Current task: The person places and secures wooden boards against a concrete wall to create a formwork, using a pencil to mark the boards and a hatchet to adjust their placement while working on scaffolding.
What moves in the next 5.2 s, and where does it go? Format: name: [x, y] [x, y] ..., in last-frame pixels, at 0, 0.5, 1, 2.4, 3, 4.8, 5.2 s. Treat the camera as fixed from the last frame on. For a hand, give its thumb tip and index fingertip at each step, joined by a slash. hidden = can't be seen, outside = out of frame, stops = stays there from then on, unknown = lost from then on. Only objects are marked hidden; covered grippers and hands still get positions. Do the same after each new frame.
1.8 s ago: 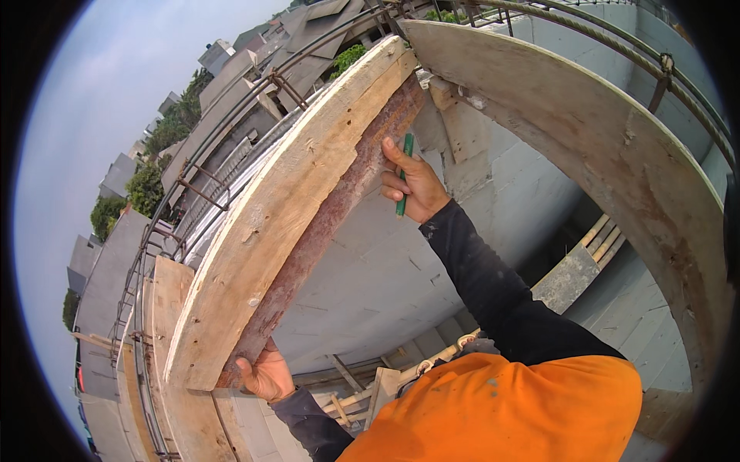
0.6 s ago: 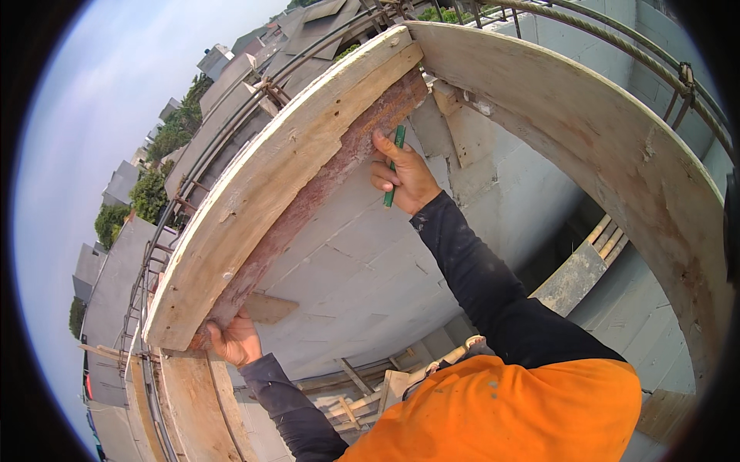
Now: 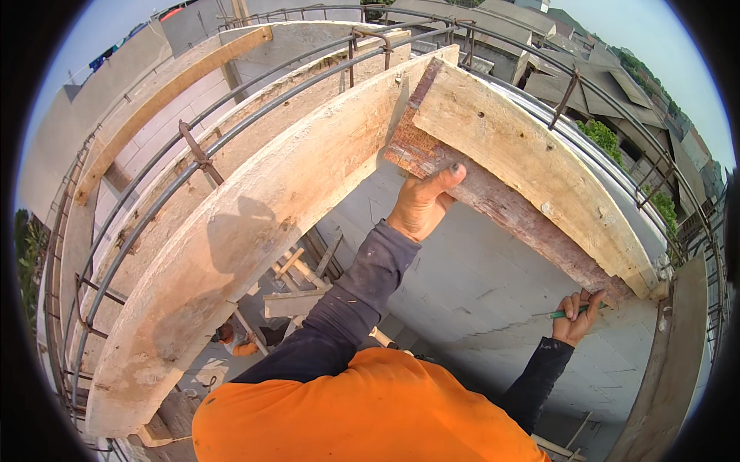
reddish plywood board with timber batten: [526, 185] [479, 202] [416, 259] [378, 278] [379, 277] [363, 272] [346, 269]
green carpenter pencil: [572, 311] [494, 343] [518, 277] [416, 240] [400, 246] [477, 230] [391, 275]
left hand: [459, 167]/[460, 142] [473, 177]/[477, 177] [408, 267]/[398, 261] [381, 246]/[376, 235] [379, 246]/[377, 234] [360, 234]/[357, 225] [341, 226]/[340, 221]
right hand: [604, 297]/[599, 292] [495, 329]/[481, 340] [546, 238]/[514, 234] [409, 236]/[410, 227] [399, 250]/[385, 232] [475, 199]/[456, 204] [370, 287]/[368, 278]

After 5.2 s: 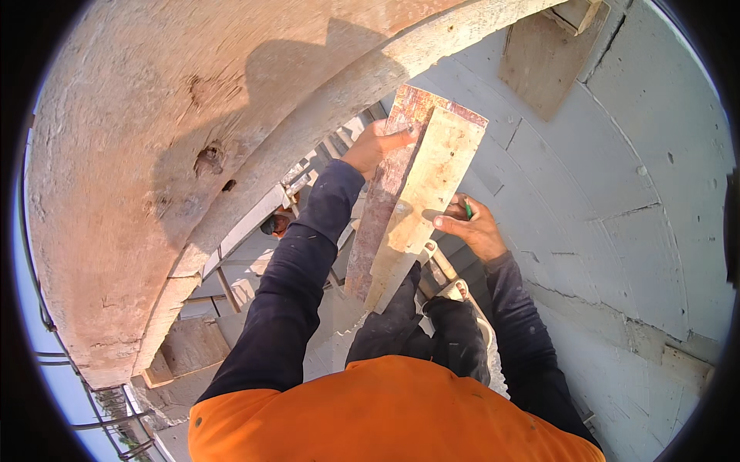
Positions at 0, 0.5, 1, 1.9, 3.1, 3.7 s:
reddish plywood board with timber batten: [410, 191] [390, 218] [336, 258] [311, 258] [297, 250] hidden
pale plywood board with timber batten: [302, 232] [302, 232] [302, 232] [302, 232] [374, 210] [427, 236]
green carpenter pencil: [467, 209] [434, 208] [397, 260] [448, 239] [421, 218] [482, 233]
left hand: [410, 134]/[412, 126] [335, 244]/[342, 245] [325, 298]/[329, 298] [306, 272]/[310, 273] [323, 262]/[322, 270] [390, 244]/[390, 212]
right hand: [435, 221]/[439, 205] [413, 207]/[417, 216] [375, 226]/[377, 242] [428, 232]/[436, 240] [409, 214]/[411, 214] [465, 236]/[466, 235]

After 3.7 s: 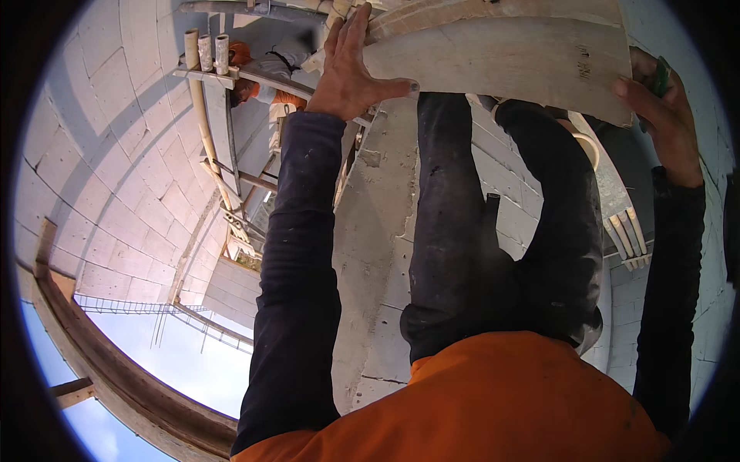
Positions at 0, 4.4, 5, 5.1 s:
pale plywood board with timber batten: [497, 52] outside [362, 437] [366, 445]
green carpenter pencil: [659, 83] hidden outside outside
left hand: [406, 83]/[363, 11] outside unknown
right hand: [619, 79]/[602, 53] outside outside outside

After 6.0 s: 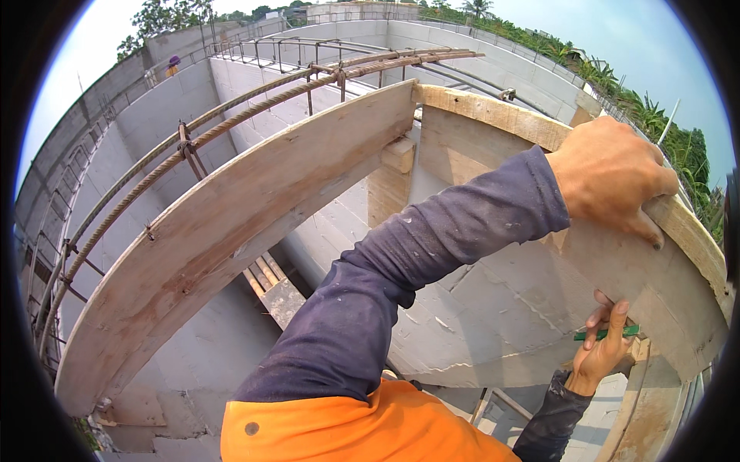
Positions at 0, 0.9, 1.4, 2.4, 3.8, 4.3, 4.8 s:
pale plywood board with timber batten: [590, 231] [672, 226] [652, 220] [609, 241] [610, 238] [612, 243] [606, 246]
green carpenter pencil: [606, 334] [642, 277] [624, 255] [702, 306] hidden hidden hidden
left hand: [648, 242]/[658, 192] [639, 169]/[637, 118] [634, 184]/[650, 147] [614, 224]/[631, 194] [619, 219]/[640, 200] [618, 219]/[642, 202] [622, 220]/[625, 208]
right hand: [629, 303]/[614, 292] [645, 257]/[620, 252] [624, 239]/[598, 245] [681, 290]/[689, 281] unknown

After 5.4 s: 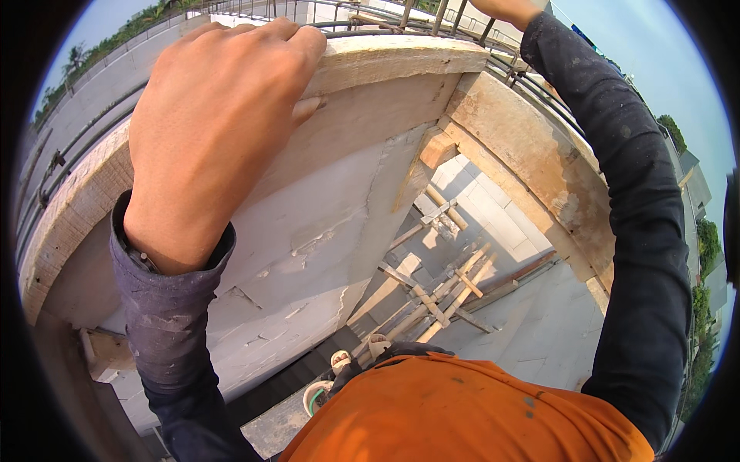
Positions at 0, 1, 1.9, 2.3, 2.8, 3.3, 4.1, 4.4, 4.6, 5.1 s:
pale plywood board with timber batten: [312, 115] [327, 103] [301, 109] [267, 132] [217, 174] [195, 166] [179, 191] [176, 187] [169, 187] [157, 172]
green carpenter pencil: hidden [523, 153] [422, 171] [430, 144] [444, 135] [452, 142] [458, 133] [458, 129] [458, 133] [460, 135]
left hand: [283, 92]/[296, 38] [265, 96]/[294, 28] [187, 129]/[200, 53] [192, 127]/[193, 66] [235, 113]/[197, 70] [177, 138]/[130, 120] [141, 120]/[127, 126] [142, 111]/[125, 126] [136, 115]/[122, 136] [129, 99]/[119, 110]
right hand: outside [525, 116]/[504, 84] [408, 159]/[424, 131] [417, 140]/[425, 125] [424, 131]/[431, 128] [432, 138]/[438, 144] [436, 130]/[442, 136] stops

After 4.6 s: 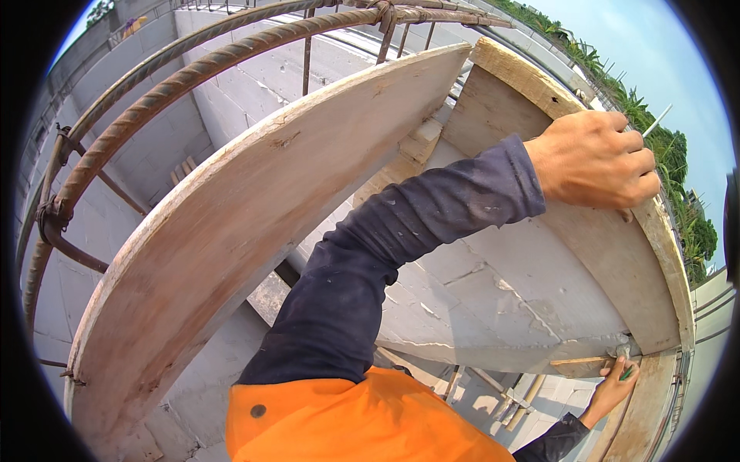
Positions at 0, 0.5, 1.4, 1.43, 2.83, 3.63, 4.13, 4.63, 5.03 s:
pale plywood board with timber batten: [601, 217] [613, 210] [627, 258] [628, 254] hidden [613, 243] [607, 223] [599, 200] [606, 229]
green carpenter pencil: [627, 373] [626, 375] [611, 374] [611, 374] [588, 389] [580, 380] [582, 373] [570, 370] [590, 381]
small whitish mortar chunk: [622, 350] [622, 350] [617, 353] [617, 352] [593, 365] [575, 360] hidden hidden hidden
left hand: [631, 179]/[623, 175] [643, 178]/[639, 175] [583, 153]/[624, 140] [582, 152]/[623, 140] unknown
right hand: [625, 357]/[622, 365] [625, 358]/[620, 365] [614, 360]/[616, 366] [614, 360]/[615, 365] [590, 372]/[587, 379] [578, 367]/[575, 374] [574, 361]/[573, 369] [561, 363]/[562, 368] [611, 373]/[588, 369]

